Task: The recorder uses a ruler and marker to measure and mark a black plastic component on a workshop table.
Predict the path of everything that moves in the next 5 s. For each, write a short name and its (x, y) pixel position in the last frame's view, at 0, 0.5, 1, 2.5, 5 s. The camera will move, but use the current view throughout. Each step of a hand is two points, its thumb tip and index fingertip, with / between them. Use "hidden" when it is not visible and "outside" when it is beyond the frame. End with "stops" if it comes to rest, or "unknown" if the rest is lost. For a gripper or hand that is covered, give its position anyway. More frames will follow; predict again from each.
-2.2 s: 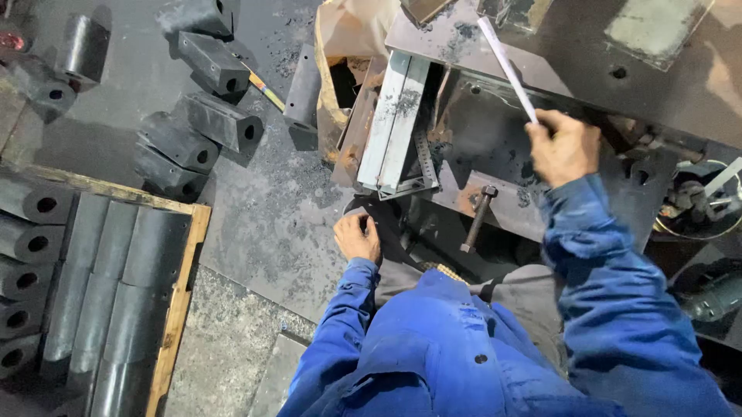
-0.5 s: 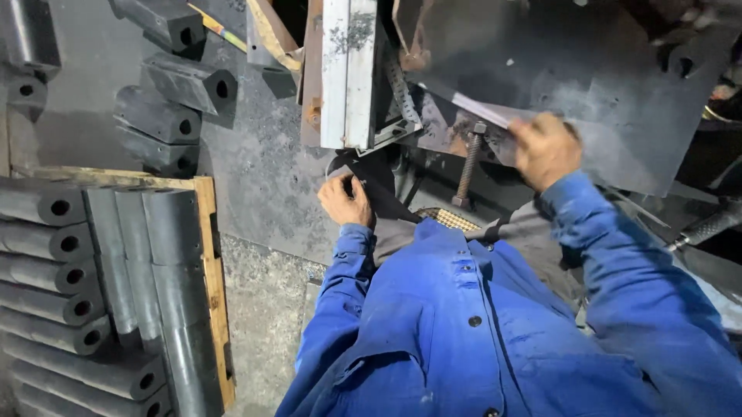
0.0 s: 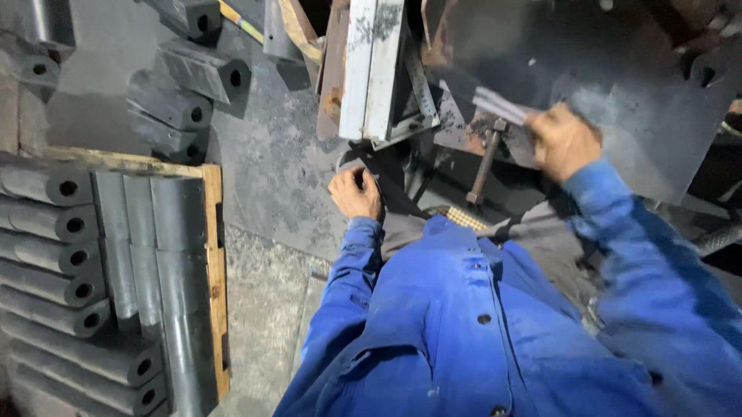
white measuring tape strip: (499, 105) (480, 79) (303, 87) (390, 102) (315, 178)
left hand: (366, 173)/(359, 172) (446, 195)/(445, 180) (358, 171)/(371, 157) (374, 234)/(377, 238) (350, 218)/(344, 215)
right hand: (538, 133)/(528, 118) (555, 164)/(558, 154) (369, 73)/(367, 35) outside unknown

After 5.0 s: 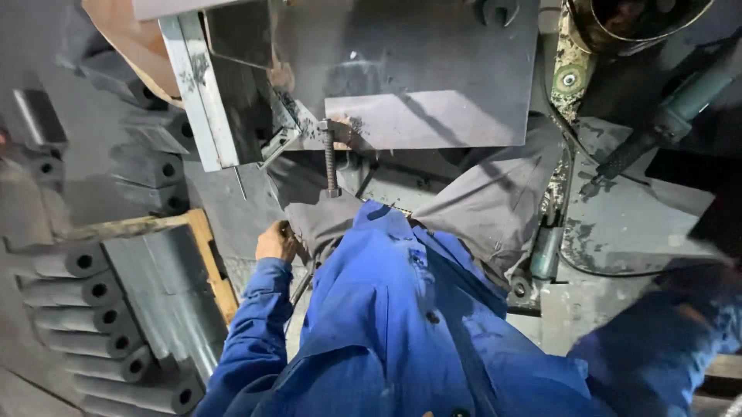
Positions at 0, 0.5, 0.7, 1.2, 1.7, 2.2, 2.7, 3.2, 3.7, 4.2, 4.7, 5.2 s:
white measuring tape strip: (240, 183) (240, 183) (240, 183) (240, 183) (240, 183) (240, 183) (240, 183) (236, 186) (233, 188) (229, 191) (210, 170) (452, 134)
long black plastic block with a bore: hidden hidden hidden (501, 152) (465, 167) (451, 171) (469, 176) (526, 146) (500, 143) (516, 145) (531, 147) (459, 152)
left hand: (288, 229)/(286, 227) (343, 247)/(341, 244) (441, 253)/(448, 247) (354, 153)/(366, 141) (344, 173)/(331, 148) (363, 164)/(339, 119) (219, 195)/(198, 182) (220, 154)/(208, 148) (251, 175)/(242, 177) (227, 235)/(232, 237) (188, 275)/(193, 268) (322, 155)/(326, 154)

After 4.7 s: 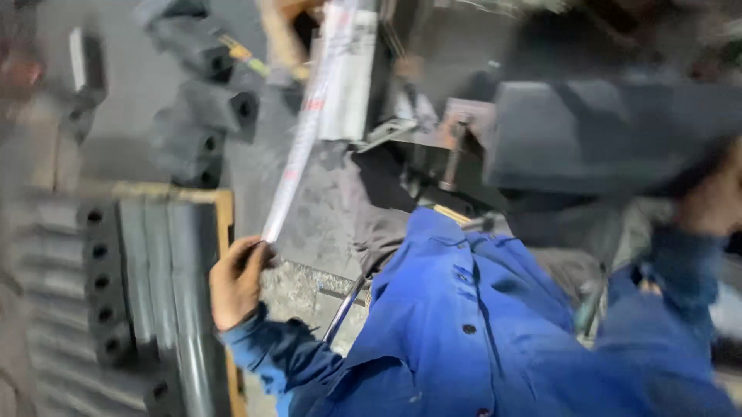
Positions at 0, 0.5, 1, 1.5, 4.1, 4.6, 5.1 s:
white measuring tape strip: (305, 127) (639, 87) (647, 85) (647, 83) (521, 121) (510, 117) (560, 111)
long black plastic block with a bore: (609, 137) (570, 127) (567, 131) (562, 127) hidden hidden (583, 138)
left hand: (262, 247)/(265, 240) (443, 114)/(446, 114) (442, 108)/(443, 104) (452, 106)/(450, 106) (444, 119)/(441, 105) (442, 114)/(441, 95) (436, 123)/(434, 103)
right hand: (739, 138)/(735, 138) outside/(739, 89) (741, 81)/(729, 80) (733, 87)/(726, 85) unknown

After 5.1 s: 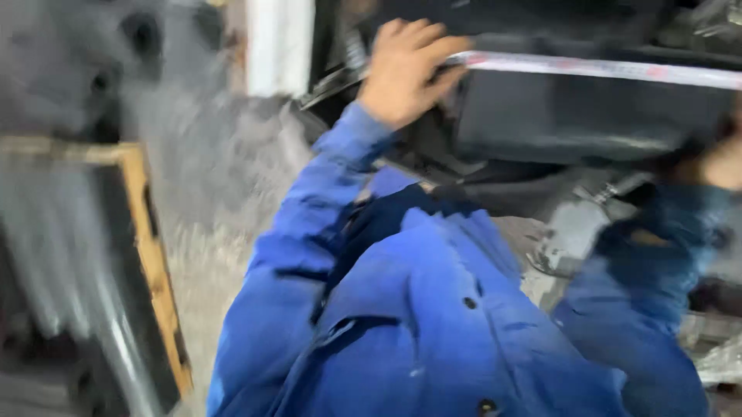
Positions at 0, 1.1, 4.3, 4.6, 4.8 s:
white measuring tape strip: (603, 68) (636, 57) (575, 56) (570, 45) (600, 87)
long black plastic block with a bore: (591, 102) (564, 93) hidden (582, 89) (589, 90)
left hand: (462, 70)/(465, 43) (453, 70)/(462, 48) (442, 55)/(437, 34) (431, 81)/(422, 68) (447, 135)/(443, 125)
right hand: (712, 115)/(711, 97) outside/(741, 69) unknown

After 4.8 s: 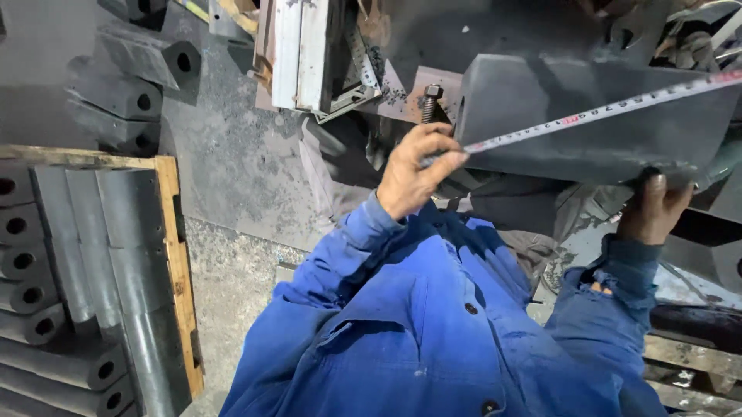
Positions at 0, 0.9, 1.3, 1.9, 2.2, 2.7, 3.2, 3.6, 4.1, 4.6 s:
white measuring tape strip: (603, 112) (536, 49) (556, 44) (483, 12) (482, 23) (624, 97) (586, 102) (583, 108) (570, 119) (564, 121)
long black plastic block with a bore: (591, 122) (551, 136) (534, 150) (563, 104) (586, 107) (586, 107) (580, 103) (578, 105) (567, 116) (560, 117)
left hand: (459, 155)/(454, 145) (445, 140)/(443, 141) (451, 124)/(449, 123) (423, 80)/(427, 82) (410, 82)/(410, 88) (450, 93)/(449, 97) (445, 91)/(453, 85) (443, 92)/(453, 84) stops
right hand: (664, 179)/(686, 158) (625, 185)/(645, 166) (644, 167)/(649, 166) (664, 93)/(711, 72) (394, 170)/(391, 138) (707, 161)/(700, 155) (698, 156)/(686, 135) (681, 167)/(674, 148) (682, 176)/(656, 160) (656, 178)/(643, 164)

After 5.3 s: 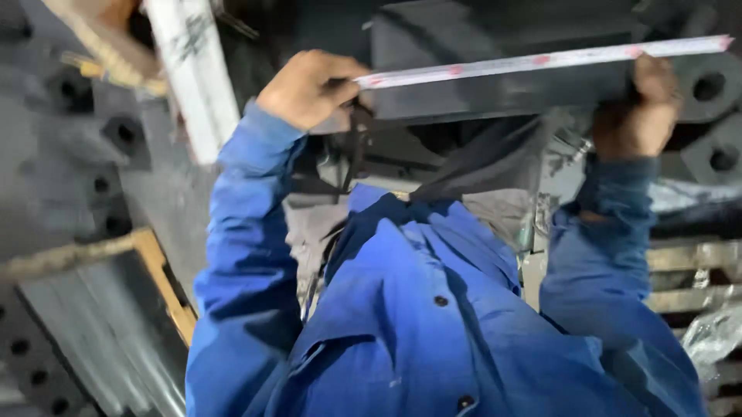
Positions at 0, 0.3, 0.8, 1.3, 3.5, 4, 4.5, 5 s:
white measuring tape strip: (543, 61) (559, 58) (562, 60) (556, 59) (211, 60) (227, 36) (229, 30) (203, 28)
long black plastic block with a bore: (501, 60) (512, 57) (516, 54) (516, 52) hidden hidden hidden (450, 1)
perforated metal square ruler: hidden hidden hidden hidden (247, 40) (247, 40) (247, 40) (261, 70)
left hand: (353, 90)/(372, 83) (362, 84)/(375, 74) (363, 84)/(369, 71) (360, 83)/(365, 68) (266, 131)/(275, 124) (237, 69)/(255, 65) (265, 88)/(247, 60) (301, 140)/(295, 116)

